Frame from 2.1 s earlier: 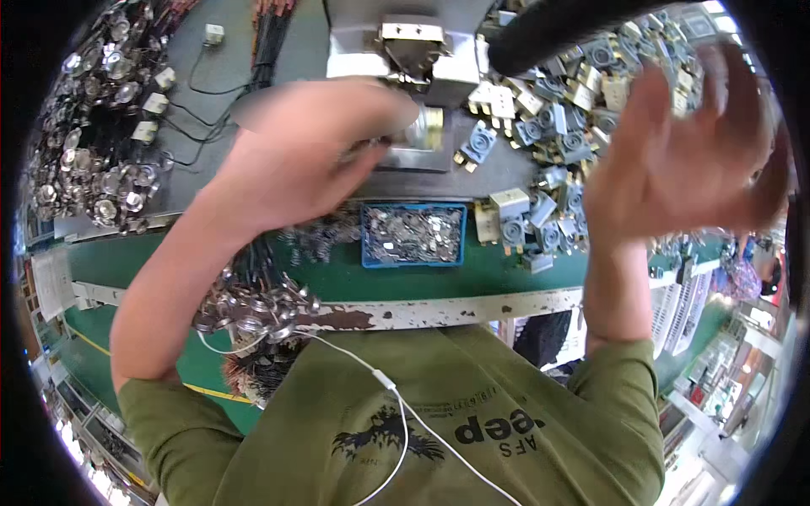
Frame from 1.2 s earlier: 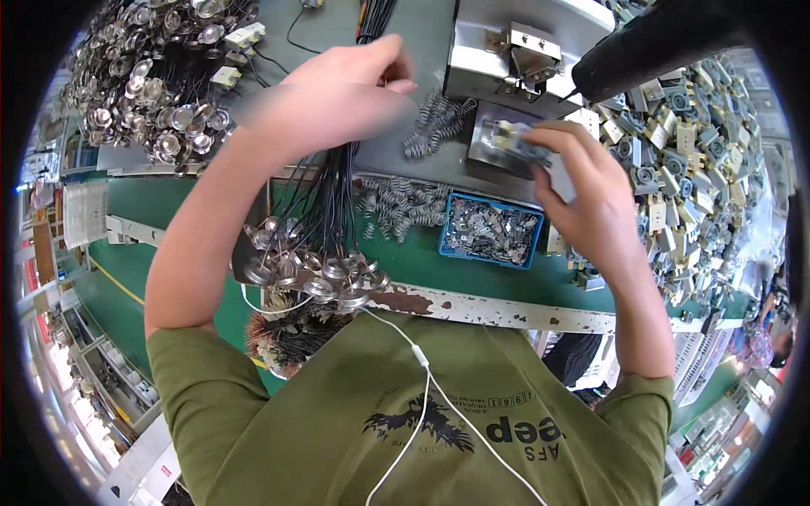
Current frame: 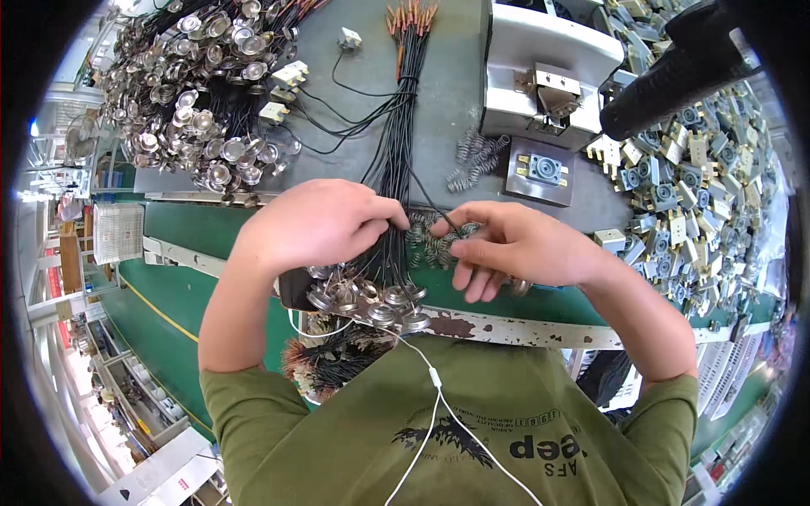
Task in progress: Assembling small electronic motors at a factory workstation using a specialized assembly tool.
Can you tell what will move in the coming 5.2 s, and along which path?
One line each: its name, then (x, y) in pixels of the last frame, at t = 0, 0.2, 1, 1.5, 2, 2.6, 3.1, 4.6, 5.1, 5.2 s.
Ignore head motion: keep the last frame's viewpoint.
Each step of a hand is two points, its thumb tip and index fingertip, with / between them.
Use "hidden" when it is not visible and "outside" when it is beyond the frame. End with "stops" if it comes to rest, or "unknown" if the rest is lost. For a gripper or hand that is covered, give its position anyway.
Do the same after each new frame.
metal disc with black wire: (516, 286) (459, 308) (509, 300) (457, 298) (462, 278) (453, 297) (477, 295) (554, 270) (583, 217) (594, 209)
left hand: (382, 230)/(389, 228) (371, 226)/(379, 224) (390, 211)/(407, 188) (389, 221)/(405, 213) (399, 250)/(422, 240) (397, 250)/(412, 237) (395, 243)/(400, 242) (536, 172)/(536, 161) (498, 213)/(513, 204) (508, 201)/(524, 191)
right hand: (452, 252)/(439, 250) (425, 240)/(403, 226) (429, 200)/(438, 202) (461, 191)/(454, 185) (453, 194)/(441, 182) (470, 187)/(453, 178) (484, 172)/(457, 163) (522, 274)/(526, 224) (564, 233)/(539, 207) (582, 225)/(577, 177)

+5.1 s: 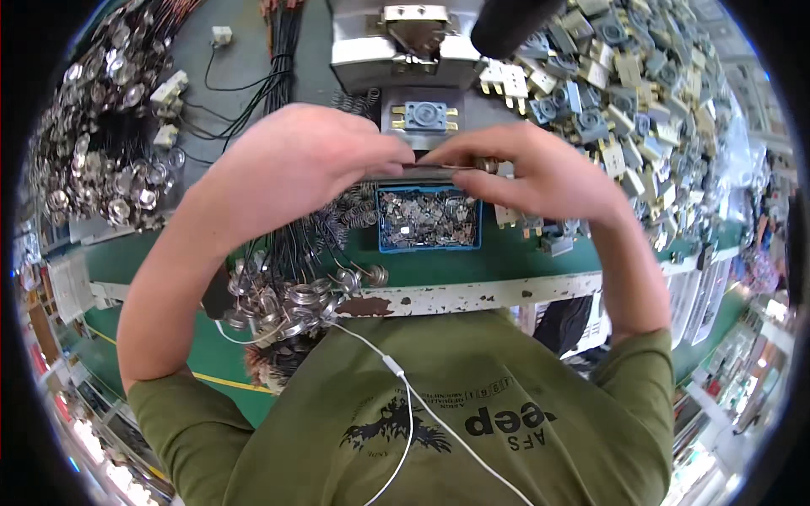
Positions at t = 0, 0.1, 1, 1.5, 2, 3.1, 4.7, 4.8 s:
black electric screwdriver: (516, 19) (516, 19) (516, 19) (516, 19) (516, 19) (516, 19) outside outside
metal disc with black wire: (485, 164) (492, 153) (471, 130) (429, 155) (426, 152) (426, 118) stops
left hand: (375, 180)/(393, 165) (384, 164)/(402, 149) (377, 153)/(380, 138) (361, 165)/(370, 155) (397, 170)/(374, 143) (409, 137)/(420, 105) (413, 137)/(425, 107) (415, 133)/(427, 103)
right hand: (465, 187)/(431, 162) (482, 175)/(465, 120) (478, 140)/(469, 108) (437, 153)/(417, 145) (434, 173)/(420, 130) unknown

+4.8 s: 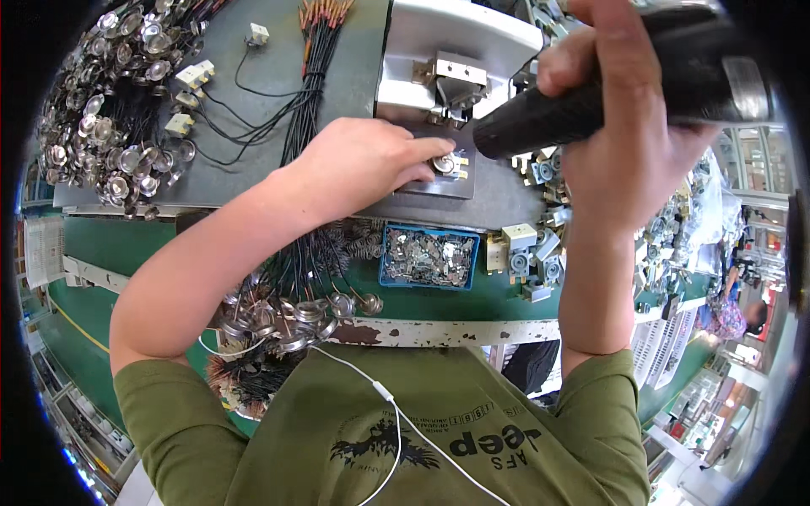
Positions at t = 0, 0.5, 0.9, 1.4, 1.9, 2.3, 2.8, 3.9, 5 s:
black electric screwdriver: (626, 86) (603, 83) (593, 80) (538, 100) (640, 142) (633, 65) (619, 34) (561, 77) (497, 63)
right hand: (574, 0)/(589, 1) (520, 31)/(542, 37) (492, 47)/(516, 43) (494, 12)/outside (670, 54)/(656, 34) outside outside (510, 35)/(593, 1) (377, 47)/outside

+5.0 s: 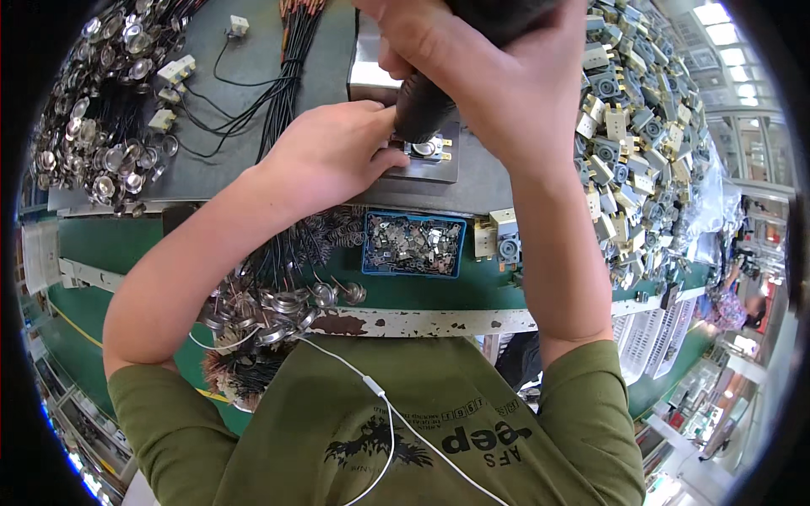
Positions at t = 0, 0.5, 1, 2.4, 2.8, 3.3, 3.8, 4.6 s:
black electric screwdriver: (468, 32) (493, 40) (614, 68) (604, 27) stops
blue-grey thermostat housing: hidden hidden hidden (458, 150) (415, 140) (421, 143) stops
metal disc with black wire: hidden (355, 293) (355, 293) (355, 293) (355, 293) (355, 293) (406, 273) (487, 239)
left hand: (397, 158)/(389, 130) (399, 159)/(397, 130) (410, 168)/(419, 134) (310, 161)/(312, 146) (280, 115)/(295, 92) (240, 111)/(264, 79) (240, 115)/(253, 95) (406, 153)/(417, 141)
right hand: (324, 19)/outside (371, 32)/outside outside (453, 175)/(449, 125) (428, 160)/(419, 133) (449, 168)/(427, 133) (398, 252)/(360, 190) (448, 238)/(450, 184)

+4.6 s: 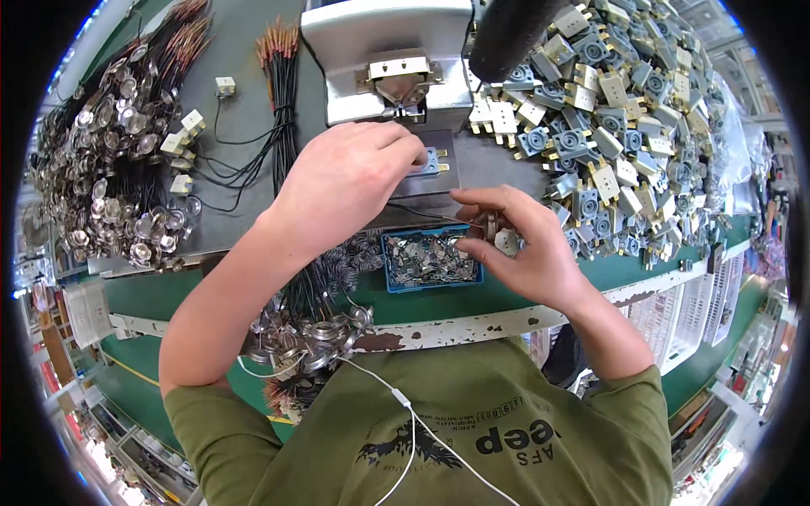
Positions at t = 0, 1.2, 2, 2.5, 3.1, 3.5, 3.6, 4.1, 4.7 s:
black electric screwdriver: (516, 25) (516, 25) (516, 25) (516, 25) (516, 25) (516, 25) (516, 25) (557, 9) outside
metal disc with black wire: (505, 240) (457, 190) (433, 206) (419, 216) (425, 216) (425, 160) (427, 156) (421, 160) (427, 162)
left hand: (405, 172)/(412, 159) (368, 197)/(370, 184) (364, 213)/(379, 202) (387, 223)/(367, 202) (396, 238)/(379, 215) (407, 195)/(411, 157) (413, 181)/(417, 148) stops
right hand: (464, 247)/(452, 194) (458, 187)/(428, 168) (447, 201)/(438, 188) (431, 226)/(397, 186) (438, 237)/(410, 202) (508, 147)/(510, 87) (571, 110)/(596, 36) unknown

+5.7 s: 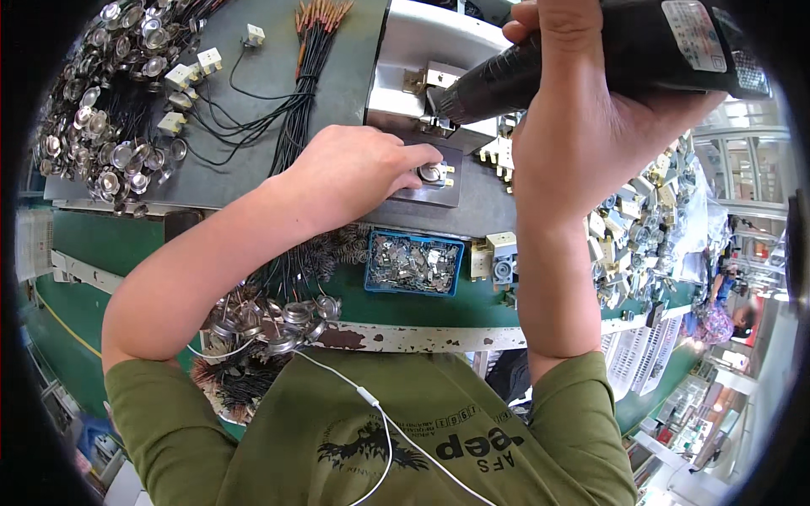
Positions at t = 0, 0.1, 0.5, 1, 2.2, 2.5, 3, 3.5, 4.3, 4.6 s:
black electric screwdriver: (601, 57) (601, 53) (553, 18) (586, 31) (628, 122) (613, 120) (589, 110) (591, 112) (603, 142) (618, 97)
left hand: (414, 184)/(425, 158) (414, 184)/(426, 159) (412, 187)/(425, 163) (414, 186)/(426, 160) (414, 184)/(426, 158) (414, 184)/(427, 158) (412, 180)/(426, 155) (414, 184)/(428, 159) (405, 266)/(401, 266) (417, 275)/(421, 269)
right hand: outside outside outside outside (589, 51)/(603, 46) (555, 56)/(573, 56) (510, 57)/(547, 44) (497, 72)/(529, 59) (648, 93)/(643, 64) (623, 62)/(636, 45)

